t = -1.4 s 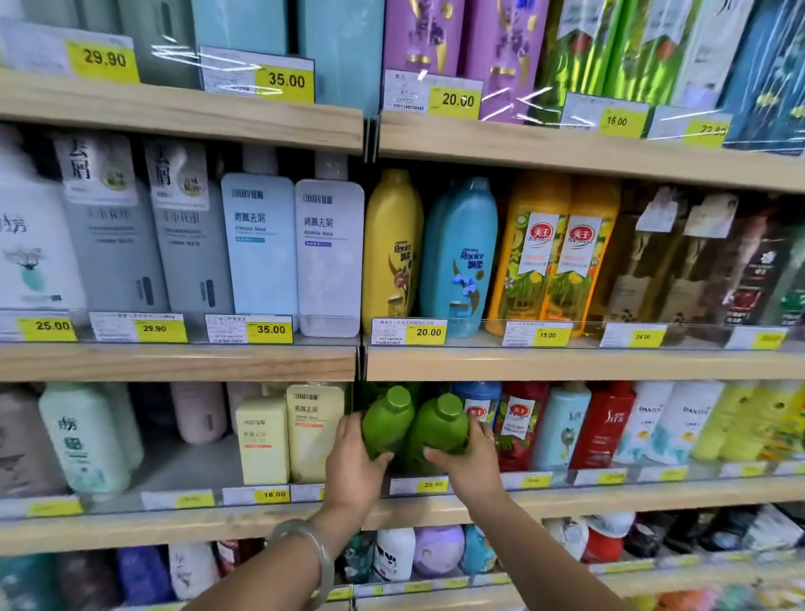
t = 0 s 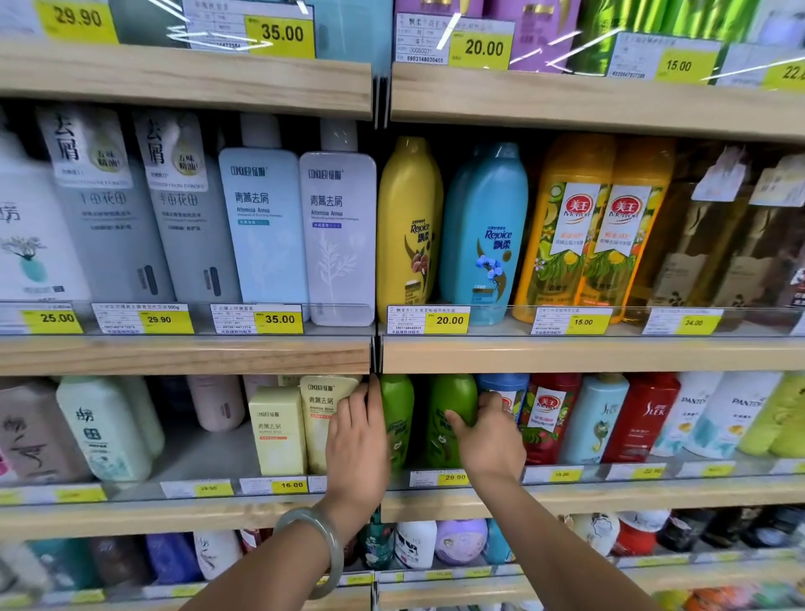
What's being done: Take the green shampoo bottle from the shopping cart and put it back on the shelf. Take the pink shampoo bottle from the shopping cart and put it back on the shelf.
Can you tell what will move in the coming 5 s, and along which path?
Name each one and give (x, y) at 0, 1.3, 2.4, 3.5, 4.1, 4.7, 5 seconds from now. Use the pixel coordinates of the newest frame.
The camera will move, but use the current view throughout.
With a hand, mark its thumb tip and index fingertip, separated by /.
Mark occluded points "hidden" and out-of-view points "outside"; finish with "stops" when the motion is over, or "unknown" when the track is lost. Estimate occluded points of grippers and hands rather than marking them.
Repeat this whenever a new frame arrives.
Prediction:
green shampoo bottle: (450, 418) (438, 418) (439, 412) (434, 402) (434, 402) hidden hidden
left hand: (380, 455)/(371, 386) (415, 487)/(372, 436) (408, 462)/(388, 433) (382, 464)/(385, 450) outside outside outside
right hand: (450, 407)/(481, 404) (451, 439)/(470, 445) (448, 473)/(428, 434) (425, 470)/(410, 449) outside outside outside

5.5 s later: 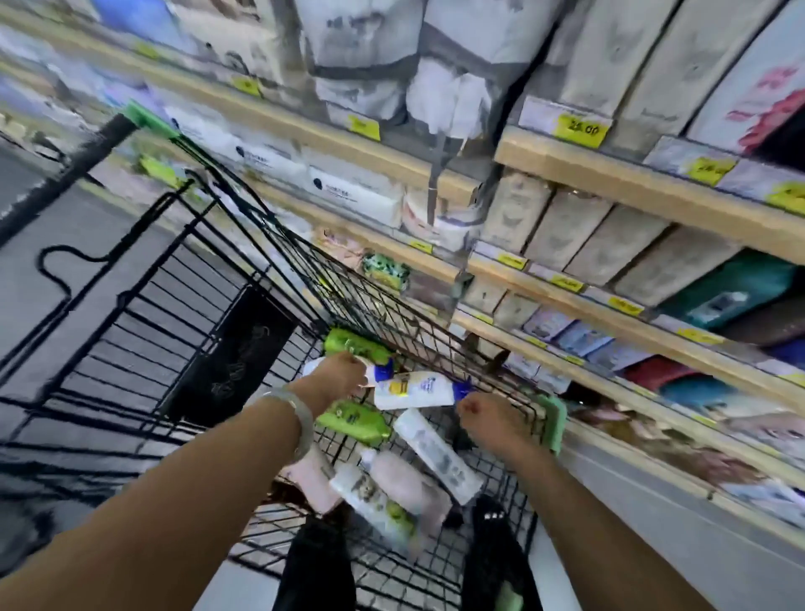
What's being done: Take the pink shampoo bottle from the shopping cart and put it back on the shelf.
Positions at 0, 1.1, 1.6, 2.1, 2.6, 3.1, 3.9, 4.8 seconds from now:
green shampoo bottle: (356, 346) (365, 347) (362, 364) (346, 366) (367, 406) (672, 561) hidden hidden
green shampoo bottle: (353, 421) (346, 413) (330, 420) (344, 430) (407, 478) outside hidden hidden
left hand: (360, 370)/(361, 375) (363, 348)/(362, 330) (356, 369)/(354, 347) (342, 379)/(337, 353) (380, 427)/(364, 403) outside/(658, 548) unknown
right hand: (457, 411)/(459, 428) (364, 427)/(389, 431) (354, 419)/(374, 427) (356, 439)/(382, 434) (423, 484)/(458, 461) outside unknown

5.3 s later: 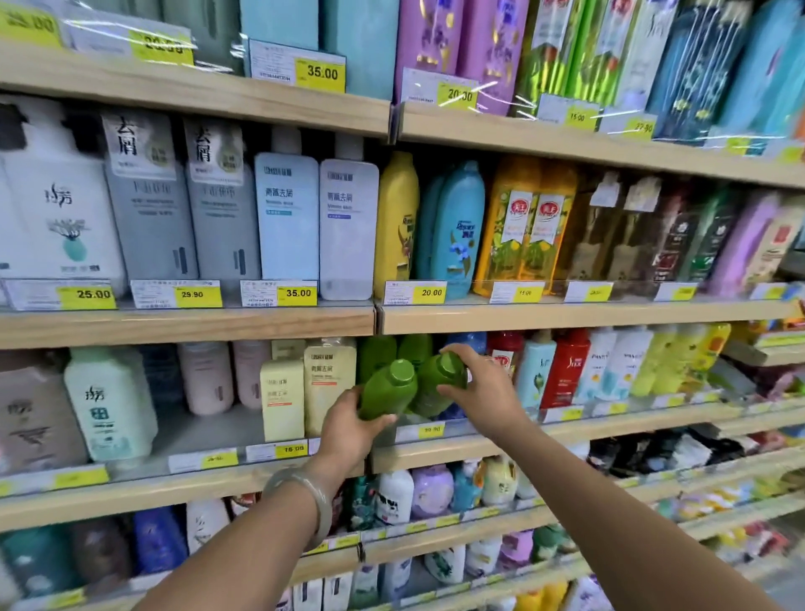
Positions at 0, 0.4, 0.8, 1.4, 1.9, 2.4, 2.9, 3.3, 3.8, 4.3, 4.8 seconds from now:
green shampoo bottle: (386, 392) (389, 384) (397, 383) (390, 384) (383, 373) (379, 377) (372, 384) stops
green shampoo bottle: (436, 384) (432, 386) (433, 385) (427, 381) (423, 381) stops
left hand: (395, 415)/(373, 390) (399, 399)/(378, 383) (408, 397)/(389, 382) (395, 399)/(371, 386) (385, 390)/(364, 354) (381, 421)/(371, 376) (290, 454)/(313, 441) (3, 585)/(39, 566) unknown
right hand: (438, 387)/(441, 352) (437, 379)/(445, 348) (435, 373)/(448, 359) (430, 379)/(442, 371) (431, 390)/(441, 381) (430, 401)/(434, 393) (365, 445)/(368, 444) (147, 557)/(151, 562) outside unknown

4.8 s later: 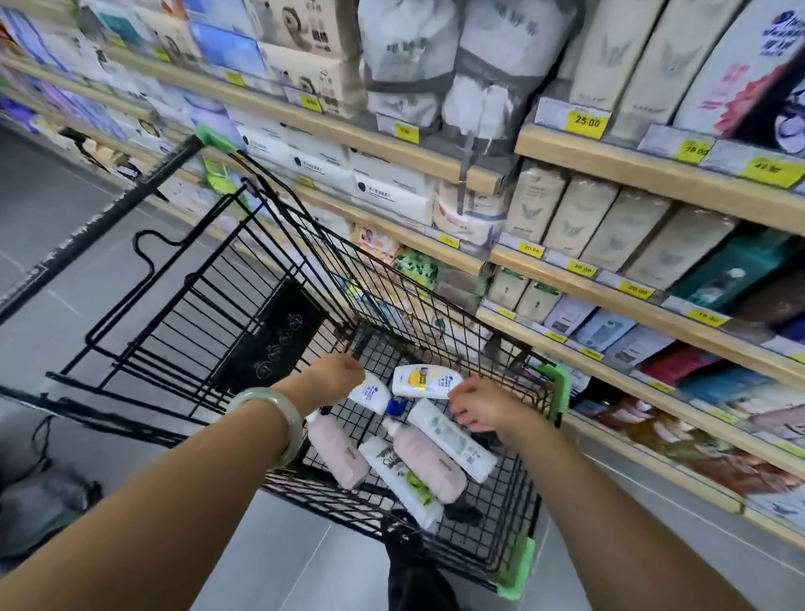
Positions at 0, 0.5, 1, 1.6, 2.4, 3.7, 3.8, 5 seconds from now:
pink pump shampoo bottle: (336, 450) (336, 450) (336, 450) (340, 453) (360, 430) outside outside outside
pink pump shampoo bottle: (428, 462) (428, 462) (428, 462) (430, 460) (404, 439) hidden hidden outside
left hand: (358, 370)/(361, 371) (345, 385)/(343, 393) (327, 409)/(314, 406) (341, 417)/(330, 423) (392, 389)/(375, 375) unknown
right hand: (454, 400)/(450, 400) (401, 404)/(398, 407) (388, 421)/(396, 419) (388, 435)/(399, 423) (416, 423)/(435, 420) unknown

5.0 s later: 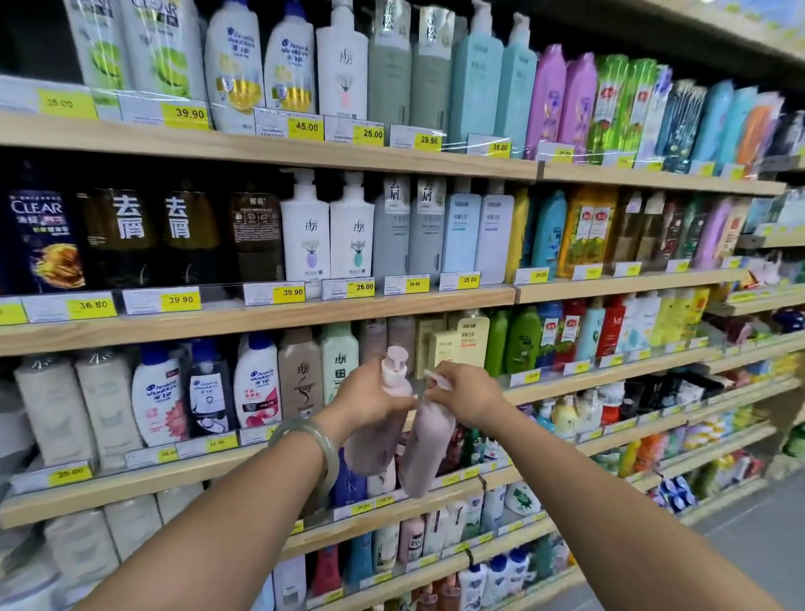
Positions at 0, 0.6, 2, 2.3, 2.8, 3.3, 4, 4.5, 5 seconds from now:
pink pump shampoo bottle: (376, 428) (413, 368) (405, 362) (397, 362) (389, 360) (384, 351) stops
pink pump shampoo bottle: (428, 441) (442, 363) (438, 353) (433, 356) (430, 356) (428, 354) (416, 356) stops
left hand: (426, 400)/(402, 377) (439, 355)/(411, 337) (417, 370)/(401, 346) (413, 355)/(388, 338) (387, 343)/(368, 333) (402, 372)/(396, 345) (419, 356)/(402, 350) (420, 346)/(405, 342) (408, 349)/(403, 333)
right hand: (426, 391)/(432, 387) (450, 336)/(451, 334) (445, 330)/(442, 330) (439, 335)/(434, 332) (436, 334)/(431, 331) (427, 342)/(426, 332) (448, 353)/(431, 337) (438, 348)/(425, 333) (432, 347)/(422, 320)

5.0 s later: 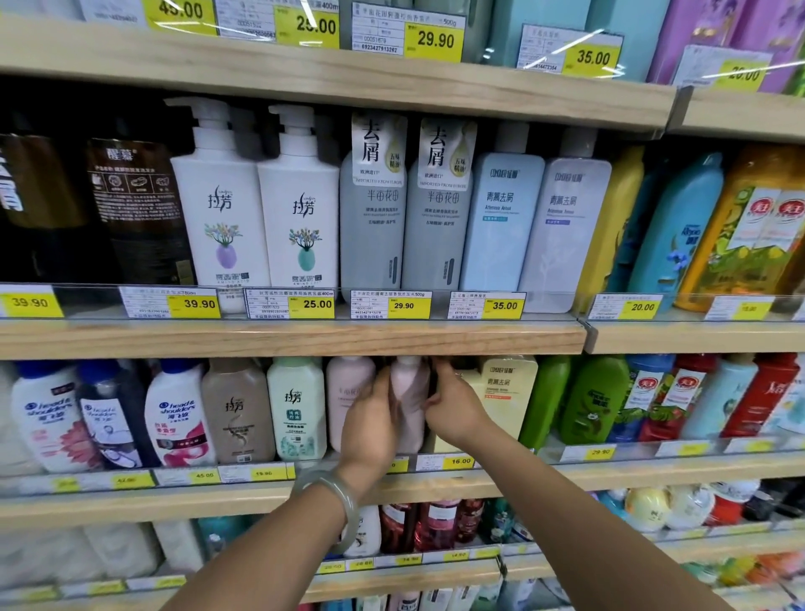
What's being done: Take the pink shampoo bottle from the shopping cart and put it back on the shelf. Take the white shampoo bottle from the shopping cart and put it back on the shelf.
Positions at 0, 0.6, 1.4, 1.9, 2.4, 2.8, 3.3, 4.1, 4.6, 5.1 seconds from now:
left hand: (396, 395)/(395, 367) (408, 440)/(387, 382) (361, 455)/(356, 422) (368, 458)/(358, 416) (370, 467)/(354, 423) (372, 459)/(346, 407) (379, 445)/(339, 414) (358, 467)/(353, 449) outside outside
right hand: (431, 399)/(427, 351) (414, 407)/(423, 362) (410, 464)/(391, 427) (408, 465)/(399, 424) (413, 483)/(406, 437) (414, 489)/(405, 441) (399, 480)/(407, 431) (393, 481)/(395, 460) outside outside

